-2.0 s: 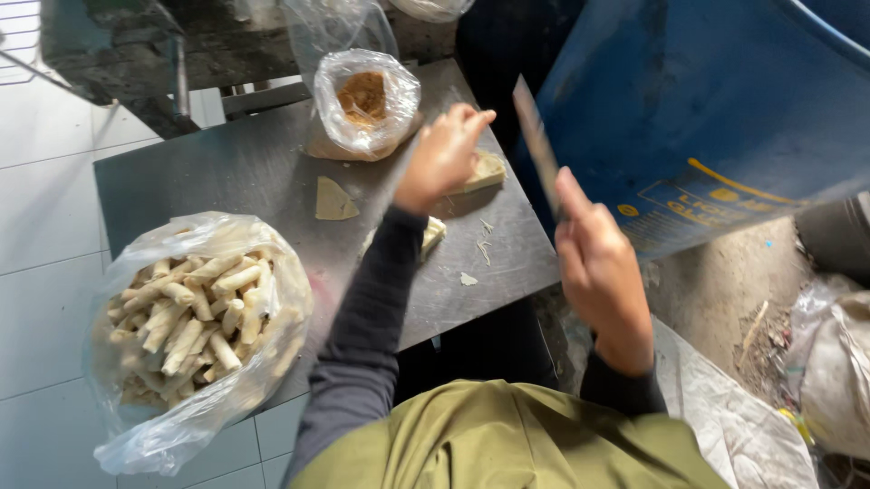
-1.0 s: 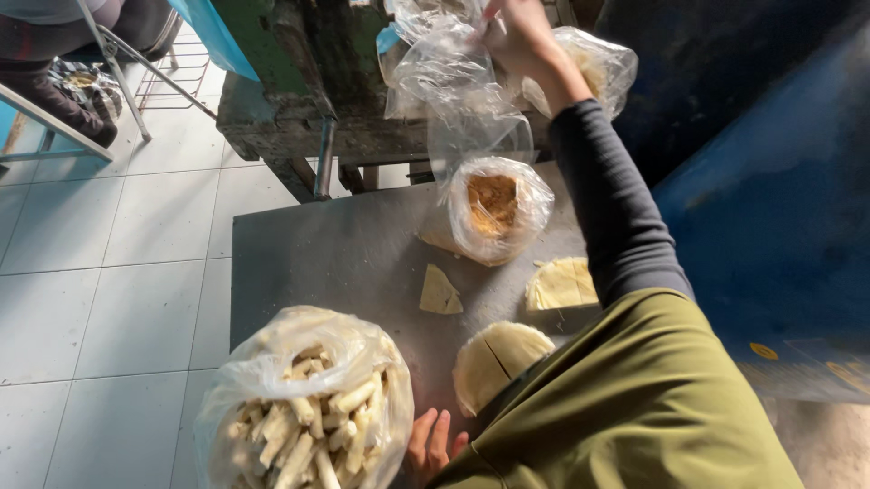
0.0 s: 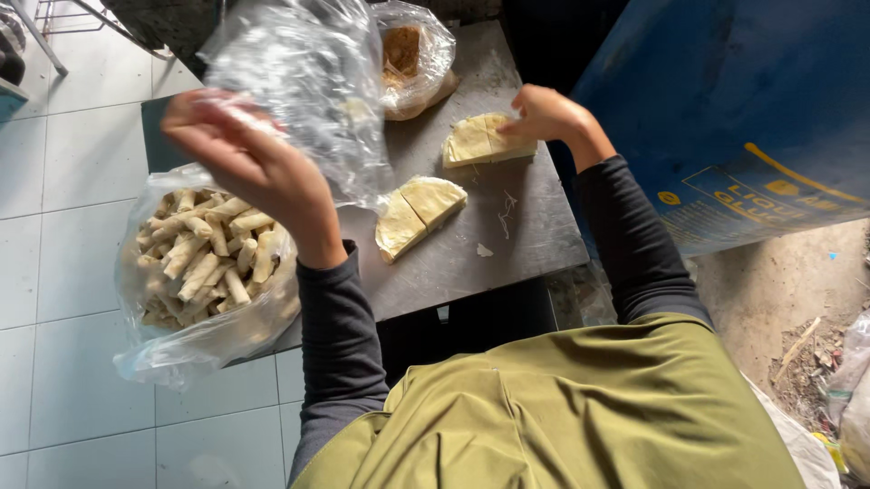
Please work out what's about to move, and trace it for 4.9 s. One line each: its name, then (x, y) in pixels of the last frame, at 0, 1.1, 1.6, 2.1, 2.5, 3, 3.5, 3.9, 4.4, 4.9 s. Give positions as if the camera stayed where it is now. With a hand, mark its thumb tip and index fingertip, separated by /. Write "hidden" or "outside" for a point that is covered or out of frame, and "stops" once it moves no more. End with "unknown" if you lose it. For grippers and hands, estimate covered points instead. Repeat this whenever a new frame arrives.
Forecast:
clear plastic bag: (306, 95) (309, 123) (339, 131) (331, 120) (324, 125) (340, 130) (316, 128) (324, 125) (322, 128) (310, 131)
wedge-shaped stack of pastry wrappers: (466, 141) (344, 137) (322, 106) (310, 98) stops
wedge-shaped stack of pastry wrappers: (510, 139) (510, 139) (510, 139) (510, 139) (470, 154) (364, 153) (308, 140) (268, 131) stops
wedge-shaped stack of pastry wrappers: (434, 198) (434, 198) (434, 198) (434, 198) (434, 198) (434, 198) (434, 198) (434, 198) (444, 202) (358, 157)
left hand: (212, 110)/(222, 95) (362, 159)/(344, 126) (411, 213)/(404, 181) (387, 178)/(371, 179) (342, 184)/(332, 152) (405, 211)/(405, 168) (403, 219)/(404, 173) (378, 208)/(369, 161) (372, 216)/(360, 168) (391, 223)/(385, 177)
right hand: (492, 133)/(513, 101) (338, 137)/(335, 125) (295, 110)/(292, 106) (475, 137)/(470, 125) (485, 162)/(482, 129) (381, 174)/(372, 144) (297, 118)/(282, 104) (458, 191)/(461, 177) (453, 223)/(456, 202) (364, 165)/(359, 140)

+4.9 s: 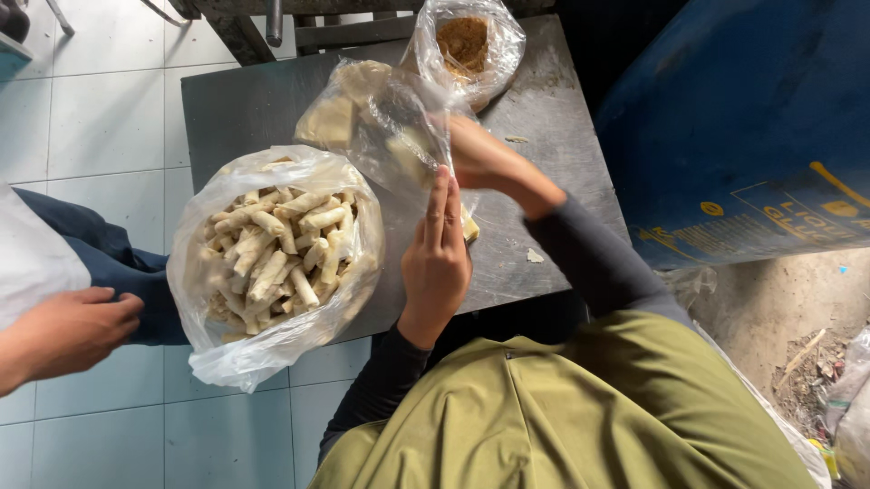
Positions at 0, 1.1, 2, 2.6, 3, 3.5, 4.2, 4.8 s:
clear plastic bag: (377, 125) (352, 123) (348, 137) stops
wedge-shaped stack of pastry wrappers: (412, 152) hidden (377, 137) stops
wedge-shaped stack of pastry wrappers: (469, 227) (469, 227) (463, 216) (454, 190) (489, 295) (574, 183) (503, 163) (480, 166)
left hand: (446, 224)/(448, 177) (401, 159)/(340, 146) (464, 236)/(437, 216) (450, 240)/(411, 213) (475, 219)/(450, 188) (484, 167)/(532, 173) (480, 176)/(499, 160) (476, 184)/(471, 161)
right hand: (413, 159)/(407, 132) (369, 145)/(374, 127) (509, 265)/(513, 253) (462, 189)/(464, 171) (490, 276)/(497, 259) (581, 190)/(566, 171) (505, 172)/(501, 169) (553, 104)/(543, 93)

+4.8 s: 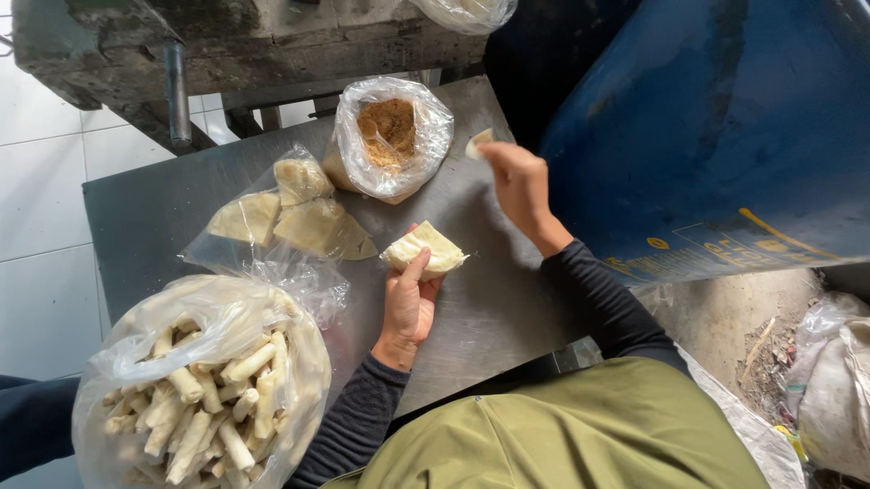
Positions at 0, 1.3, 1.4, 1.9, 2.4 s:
single thin pastry wrapper: (480, 143) (471, 171) stops
left hand: (425, 253)/(418, 226) (439, 258)/(428, 235) (436, 257)/(433, 238) stops
right hand: (492, 162)/(481, 154) (444, 256)/(442, 249) (445, 264)/(440, 253) (482, 183)/(471, 172) (481, 198)/(472, 185)

